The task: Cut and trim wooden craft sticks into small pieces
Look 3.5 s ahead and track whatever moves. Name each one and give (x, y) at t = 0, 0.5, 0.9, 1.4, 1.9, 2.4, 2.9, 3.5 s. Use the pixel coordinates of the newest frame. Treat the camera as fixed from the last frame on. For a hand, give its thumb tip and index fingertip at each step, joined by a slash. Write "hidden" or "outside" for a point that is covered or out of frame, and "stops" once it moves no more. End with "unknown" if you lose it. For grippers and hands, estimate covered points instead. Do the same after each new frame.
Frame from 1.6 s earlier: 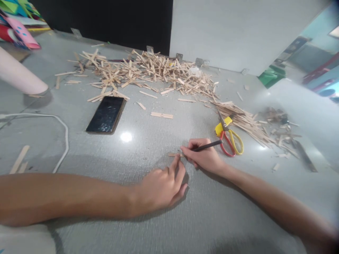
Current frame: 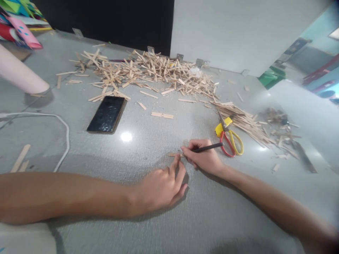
black pen: (207, 147) (206, 148) (207, 148) (207, 148) (210, 148) (166, 123) stops
yellow utility knife: (223, 126) (223, 126) (223, 126) (223, 126) (223, 126) (223, 126) (233, 118) (249, 105)
small wooden craft stick: (177, 155) (177, 154) (177, 155) (177, 155) (177, 155) (184, 154) stops
left hand: (184, 184)/(182, 163) (184, 184)/(182, 163) (184, 184)/(181, 164) (185, 185)/(182, 164) (185, 184)/(181, 163) (186, 183)/(186, 161) (184, 183)/(187, 162) (185, 182)/(188, 160)
right hand: (180, 147)/(192, 158) (180, 147)/(192, 158) (180, 147)/(192, 159) (180, 148)/(193, 159) (181, 146)/(188, 154) (218, 125)/(209, 120) unknown

